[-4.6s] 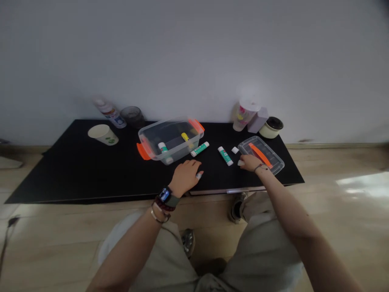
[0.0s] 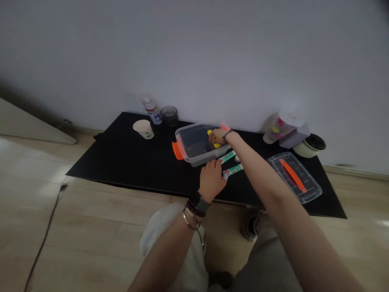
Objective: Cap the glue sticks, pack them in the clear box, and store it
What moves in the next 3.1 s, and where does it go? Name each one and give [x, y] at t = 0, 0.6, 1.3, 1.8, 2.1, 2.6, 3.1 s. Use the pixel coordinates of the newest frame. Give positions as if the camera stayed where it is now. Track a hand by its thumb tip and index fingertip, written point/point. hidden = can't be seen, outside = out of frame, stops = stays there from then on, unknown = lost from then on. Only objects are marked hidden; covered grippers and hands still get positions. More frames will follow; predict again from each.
yellow glue stick: [215, 143] [237, 183] [247, 201] [221, 184] [211, 170] [214, 167] [216, 168]
yellow glue cap: [210, 133] hidden hidden hidden [260, 166] [258, 160] [258, 160]
left hand: [226, 172]/[222, 163] [245, 184]/[242, 188] [258, 199]/[251, 209] [225, 177]/[223, 187] [214, 172]/[209, 171] [215, 171]/[211, 168] [216, 169]/[211, 161]
right hand: [210, 138]/[209, 137] [236, 170]/[243, 177] [249, 187]/[259, 201] unknown

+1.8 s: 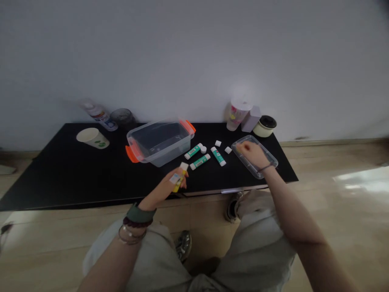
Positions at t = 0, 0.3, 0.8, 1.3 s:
yellow glue stick: [180, 178] [176, 167] [180, 163] [181, 164]
left hand: [181, 170]/[185, 180] [179, 168]/[175, 168] [181, 167]/[177, 165] [180, 165]/[176, 158]

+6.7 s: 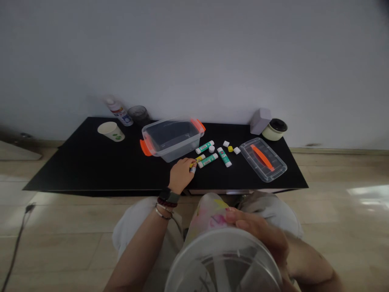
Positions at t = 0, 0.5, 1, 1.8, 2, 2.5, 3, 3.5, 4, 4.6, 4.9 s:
lidded plastic drink cup: hidden hidden [228, 209] [247, 114] [248, 114] stops
left hand: [194, 165]/[196, 164] [194, 165]/[196, 164] [194, 164]/[195, 163] [196, 163]/[198, 162] [196, 164]/[198, 162] [194, 168]/[195, 167] [192, 188]/[184, 224] [176, 139]/[182, 163] [182, 141]/[185, 160] [200, 162]/[201, 159] [209, 161]/[209, 157]

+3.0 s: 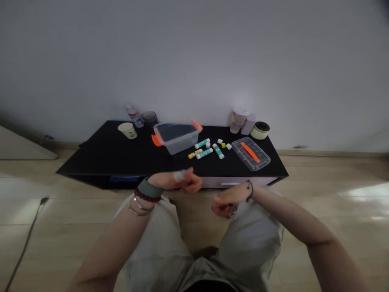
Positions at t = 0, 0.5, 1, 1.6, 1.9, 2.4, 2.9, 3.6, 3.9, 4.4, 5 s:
white glue cap: [229, 146] [229, 146] [229, 146] [229, 146] [229, 146] [229, 147] [221, 141] [209, 149] stops
left hand: [190, 154]/[184, 178] [180, 132]/[183, 149] [184, 136]/[185, 149] [197, 154]/[198, 152] [205, 154]/[205, 151] [207, 156]/[206, 153] [202, 155]/[200, 155] [204, 152]/[205, 157] [205, 153]/[207, 159] stops
right hand: [218, 185]/[227, 207] [228, 131]/[224, 149] [227, 136]/[223, 151] [221, 153]/[224, 154] [230, 148]/[231, 149] [228, 148]/[228, 146] [221, 141]/[221, 140] [210, 150]/[210, 149] [210, 149]/[210, 150] stops

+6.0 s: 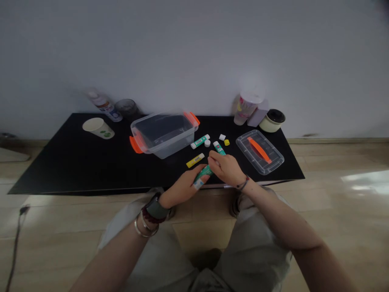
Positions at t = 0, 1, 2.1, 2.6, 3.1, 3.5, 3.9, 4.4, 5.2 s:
green and white glue stick: [204, 173] [178, 151] [164, 148] stops
green and white glue stick: [200, 141] [200, 141] [200, 141] [200, 141] [202, 140] [200, 141] [190, 150] [188, 161] [196, 172]
white glue cap: [207, 143] [207, 143] [207, 143] [207, 143] [207, 143] [207, 143] [207, 143] [205, 144] [207, 160]
white glue cap: hidden [187, 141] hidden [155, 141] stops
left hand: [210, 176]/[211, 172] [181, 153]/[178, 144] [166, 149]/[167, 147] [200, 130]/[203, 127] [200, 143]/[200, 137] [197, 145]/[196, 139] [186, 149]/[194, 147] [193, 156]/[195, 159] [208, 167]/[209, 170]
right hand: [209, 159]/[211, 166] [209, 155]/[211, 154] [207, 163]/[211, 159] [204, 167]/[209, 165] [206, 175]/[209, 172] [210, 168]/[212, 166] [213, 150]/[210, 140] [207, 145]/[202, 143] [206, 156]/[208, 156]

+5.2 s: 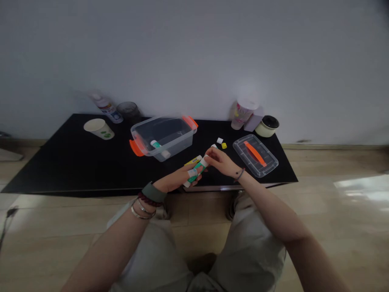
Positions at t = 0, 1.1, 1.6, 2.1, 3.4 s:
green and white glue stick: [194, 173] [201, 174] [203, 175] [201, 179] [203, 176]
left hand: [205, 168]/[206, 171] [211, 177]/[210, 173] [206, 178]/[205, 170] [212, 172]/[215, 173] [214, 179]/[211, 173]
right hand: [204, 158]/[206, 158] [205, 161]/[210, 167] [203, 161]/[207, 168] [205, 160]/[210, 165] [199, 164]/[204, 167]

